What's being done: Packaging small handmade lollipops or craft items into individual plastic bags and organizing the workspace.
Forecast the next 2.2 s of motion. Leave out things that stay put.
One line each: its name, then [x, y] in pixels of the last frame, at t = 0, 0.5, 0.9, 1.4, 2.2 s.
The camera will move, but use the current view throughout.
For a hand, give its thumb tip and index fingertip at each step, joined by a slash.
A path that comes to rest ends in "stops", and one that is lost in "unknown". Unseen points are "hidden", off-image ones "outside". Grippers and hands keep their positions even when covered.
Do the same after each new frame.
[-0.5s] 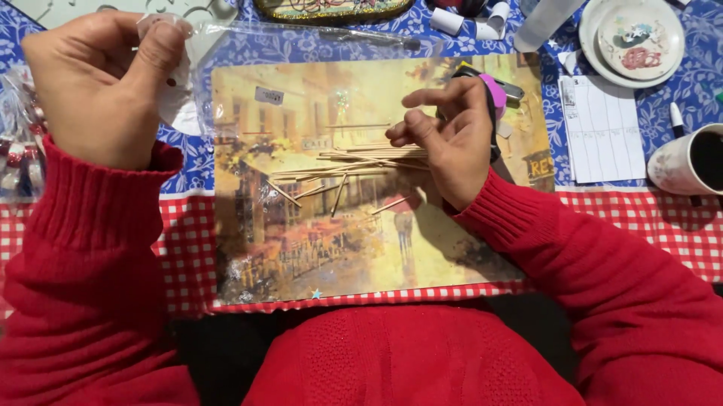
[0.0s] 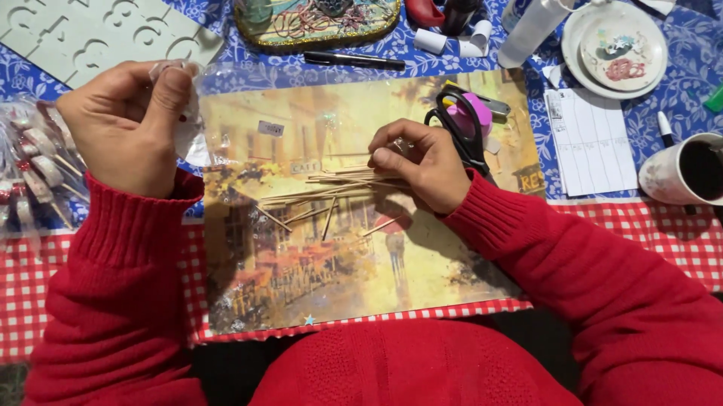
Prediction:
clear plastic bag with label: [280, 115] [284, 121] [284, 117] [247, 97] [261, 124]
thin wooden stick: [352, 155] [354, 148] [350, 151] [378, 114] [351, 188]
left hand: [182, 68]/[181, 67] [192, 83]/[197, 82] [194, 74]/[197, 79] [136, 64]/[144, 70] [357, 198]/[363, 182]
right hand: [380, 154]/[375, 148] [389, 140]/[375, 134] [381, 157]/[376, 150] [406, 124]/[399, 124] [380, 199]/[371, 204]

